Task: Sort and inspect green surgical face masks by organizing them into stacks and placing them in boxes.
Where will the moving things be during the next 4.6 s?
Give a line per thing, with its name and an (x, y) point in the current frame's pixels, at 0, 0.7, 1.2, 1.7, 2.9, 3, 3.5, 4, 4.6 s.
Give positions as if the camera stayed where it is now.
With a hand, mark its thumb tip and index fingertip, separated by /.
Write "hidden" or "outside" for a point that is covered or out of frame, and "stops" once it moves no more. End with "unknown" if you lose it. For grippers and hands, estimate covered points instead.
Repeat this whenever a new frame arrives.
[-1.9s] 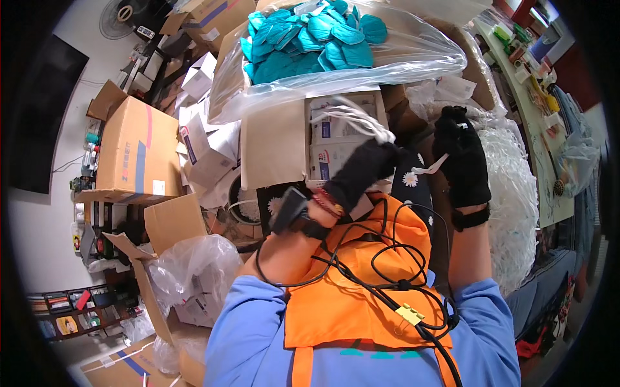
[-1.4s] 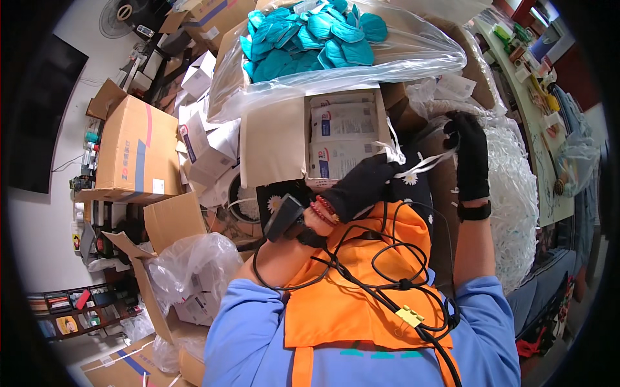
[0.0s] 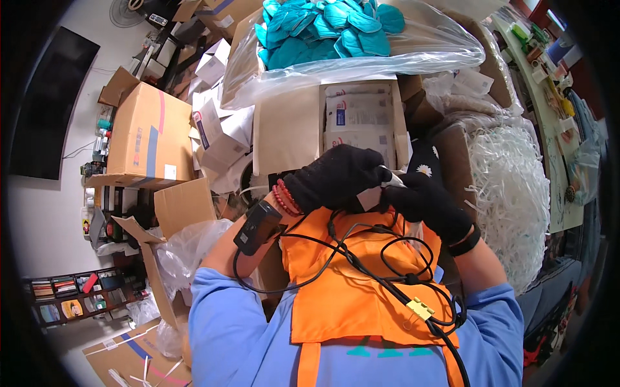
white tear-off strip: (395, 182) (451, 308) (547, 212) hidden hidden hidden hidden hidden hidden
packaged green mask: (360, 144) (360, 144) (360, 144) (360, 144) (370, 150) (384, 145) (369, 152) (357, 142) (355, 154)
left hand: (383, 177)/(378, 175) (393, 291)/(385, 289) (282, 231)/(276, 203) (250, 175)/(249, 169) (377, 167)/(381, 137) (373, 173)/(379, 138) (354, 175)/(356, 149) (326, 114)/(328, 113) (349, 125)/(351, 124)
right hand: (388, 192)/(382, 195) (440, 329)/(432, 310) (563, 170)/(554, 173) (549, 162)/(543, 159) (464, 173)/(464, 163) (407, 172)/(411, 166) (346, 153)/(349, 146) (376, 136)/(376, 125) (360, 132)/(359, 126)

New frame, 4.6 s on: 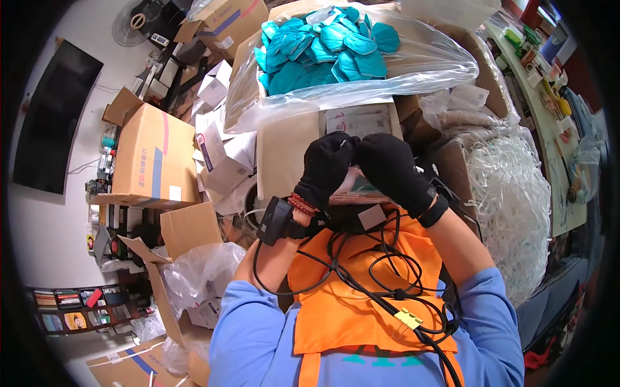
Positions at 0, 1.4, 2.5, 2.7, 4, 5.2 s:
packaged green mask: (355, 180) (377, 217) (381, 213) stops
packaged green mask: hidden (364, 127) (372, 168) (374, 193) hidden hidden
packaged green mask: hidden hidden hidden (362, 141) (350, 162) (358, 185)
left hand: (350, 149)/(351, 148) (343, 136)/(347, 132) (353, 146)/(355, 142) (348, 160)/(347, 151) (344, 141)/(342, 137) (345, 116)/(334, 102)
right hand: (360, 157)/(358, 150) (379, 204)/(377, 191) (360, 184)/(354, 178) (358, 227)/(349, 216) (359, 146)/(355, 142) (353, 181)/(360, 178)

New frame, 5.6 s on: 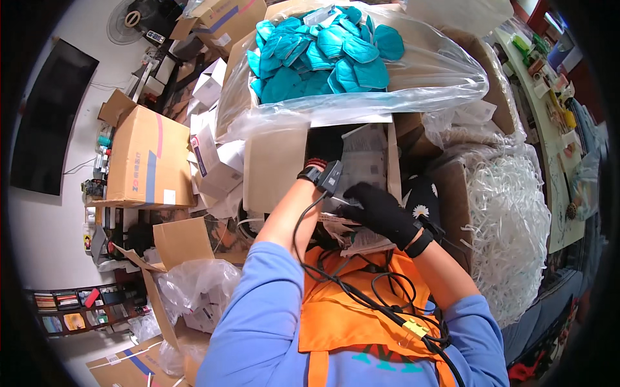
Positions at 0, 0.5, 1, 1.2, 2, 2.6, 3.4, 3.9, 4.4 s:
packaged green mask: (363, 160) (347, 188) (370, 192) (368, 206) hidden hidden hidden hidden hidden
packaged green mask: hidden hidden (357, 153) (359, 159) (354, 180) (358, 194) (361, 195) (358, 201) (359, 203)
left hand: (338, 132)/(337, 127) (331, 161)/(329, 155) (337, 160)/(336, 159) (337, 150)/(334, 151) (342, 159)/(344, 145) (351, 154)/(353, 147) (353, 151)/(349, 155) (351, 149)/(345, 154) (332, 139)/(330, 138)
right hand: (345, 210)/(352, 195) (350, 163)/(349, 159) (340, 207)/(342, 201) (345, 226)/(348, 220) (362, 180)/(365, 157) (360, 162)/(359, 156) (357, 161)/(359, 154) (353, 168)/(353, 163) (357, 189)/(361, 184)

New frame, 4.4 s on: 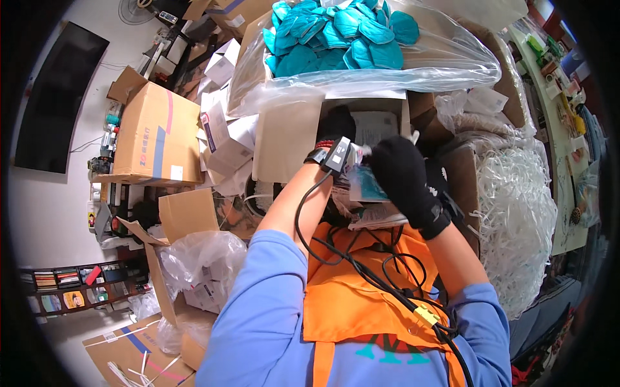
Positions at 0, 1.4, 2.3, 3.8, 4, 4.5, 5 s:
packaged green mask: (373, 176) (375, 182) (387, 192) (438, 170) (446, 153) hidden hidden
bunch of clear and white mask pouches: hidden hidden hidden (372, 137) (367, 119) (361, 114) (369, 120)
left hand: (348, 116)/(346, 116) (357, 131)/(359, 130) (357, 109)/(350, 109) (373, 133)/(370, 117) (363, 131)/(359, 119) (338, 126)/(348, 118) (343, 129)/(346, 120)
right hand: (372, 161)/(376, 157) (370, 140)/(370, 139) (368, 158)/(369, 149) (421, 185)/(426, 163) (420, 166)/(423, 144) (353, 159)/(355, 133) (401, 135)/(402, 120)

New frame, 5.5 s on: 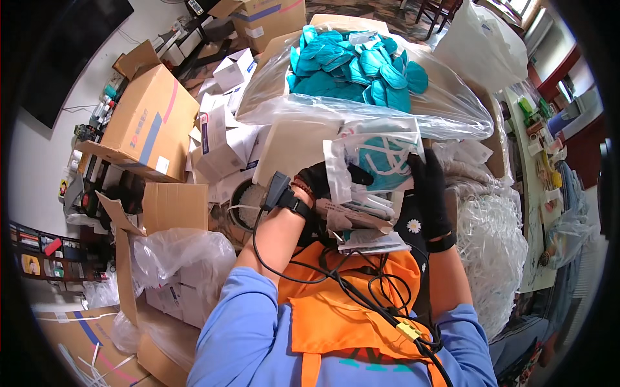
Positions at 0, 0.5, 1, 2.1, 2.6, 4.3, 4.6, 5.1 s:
bunch of clear and white mask pouches: (376, 158) (364, 163) (387, 167) (400, 170) (410, 169) (492, 161) (486, 155) (486, 155)
stack of packaged green masks: (370, 204) (370, 204) (370, 204) (370, 204) (370, 204) (366, 202) (356, 197) (365, 178)
left hand: (353, 168)/(355, 160) (335, 153)/(335, 143) (348, 162)/(345, 135) (378, 163)/(387, 156) (374, 163)/(381, 150) (378, 216)/(381, 199) (373, 197)/(373, 189) (363, 156)/(362, 149)
right hand: (409, 159)/(410, 154) (393, 176)/(403, 177) (419, 180)/(421, 174) (436, 174)/(436, 162) (440, 173)/(438, 164) (478, 168)/(480, 163) (413, 192)/(417, 177) (381, 203)/(388, 176)

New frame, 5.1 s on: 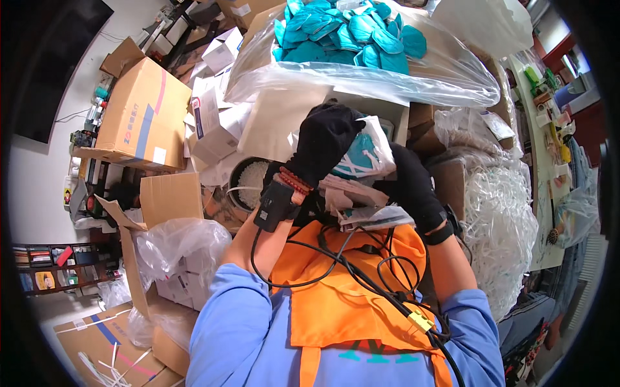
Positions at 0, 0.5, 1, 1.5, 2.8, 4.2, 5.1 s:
small open mask carton: (349, 140) (349, 140) (348, 149) (351, 156) (357, 150) stops
stack of packaged green masks: (360, 153) (355, 149) (354, 146) (369, 157) (376, 152) (399, 150) (406, 151)
left hand: (359, 128)/(357, 120) (352, 118)/(344, 108) (361, 209)/(359, 203) (362, 193)/(354, 190) (379, 127)/(380, 108) (355, 146)/(358, 138) (358, 137)/(353, 137)
right hand: (380, 179)/(388, 149) (385, 163)/(389, 157) (399, 157)/(401, 159) (411, 169)/(410, 168) (399, 145)/(405, 132) (436, 173)/(437, 167) (439, 184)/(442, 173)

